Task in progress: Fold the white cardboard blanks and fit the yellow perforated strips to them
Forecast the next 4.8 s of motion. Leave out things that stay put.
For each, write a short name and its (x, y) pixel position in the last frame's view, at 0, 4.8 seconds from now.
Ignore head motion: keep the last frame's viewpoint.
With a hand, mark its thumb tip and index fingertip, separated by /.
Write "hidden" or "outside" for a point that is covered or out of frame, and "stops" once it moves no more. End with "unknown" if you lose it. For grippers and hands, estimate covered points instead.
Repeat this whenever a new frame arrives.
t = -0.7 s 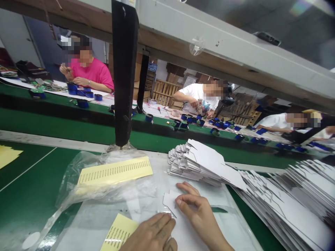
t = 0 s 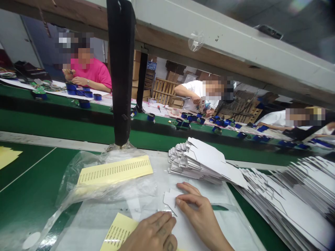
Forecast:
yellow label strip: (132, 238) (160, 203)
left hand: (170, 232)/(169, 239) (171, 195)/(173, 203)
right hand: (177, 198)/(175, 200) (194, 208)/(185, 198)

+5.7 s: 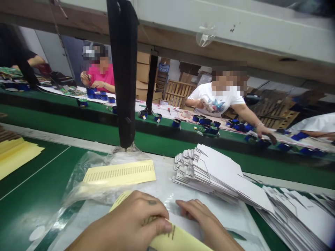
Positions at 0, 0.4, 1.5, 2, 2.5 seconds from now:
yellow label strip: (160, 231) (149, 218) (124, 250) outside outside
white cardboard blank: (188, 224) (180, 245) (176, 224) (174, 226) (177, 230)
left hand: (168, 221)/(167, 231) (158, 208)/(153, 220) (157, 239)/(157, 243) unknown
right hand: (185, 233)/(172, 206) (202, 212)/(197, 199) (179, 202)/(180, 211) (167, 201)/(170, 213) (169, 203)/(170, 214)

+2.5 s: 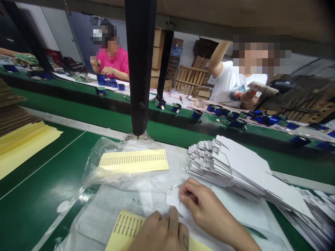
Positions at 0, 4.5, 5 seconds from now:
white cardboard blank: (192, 219) (258, 166) (259, 169)
right hand: (183, 192)/(184, 203) (250, 186)/(241, 157) (235, 153)/(244, 125)

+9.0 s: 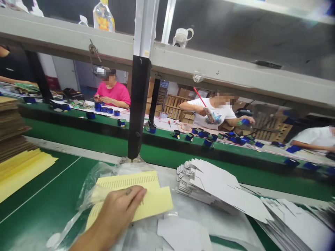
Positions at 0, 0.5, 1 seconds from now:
yellow label strip: (133, 206) (159, 217) (159, 233)
left hand: (141, 188)/(143, 197) (171, 210)/(176, 218) (162, 219)/(161, 235)

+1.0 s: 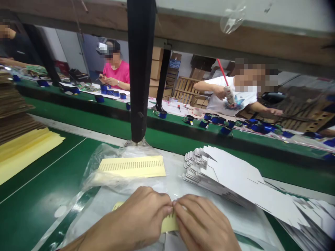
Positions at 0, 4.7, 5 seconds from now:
yellow label strip: (160, 220) (158, 222) (151, 213)
left hand: (164, 207)/(162, 222) (166, 213)/(160, 227) (161, 204)/(161, 209)
right hand: (184, 213)/(173, 209) (214, 232)/(210, 214) (173, 203)/(163, 203)

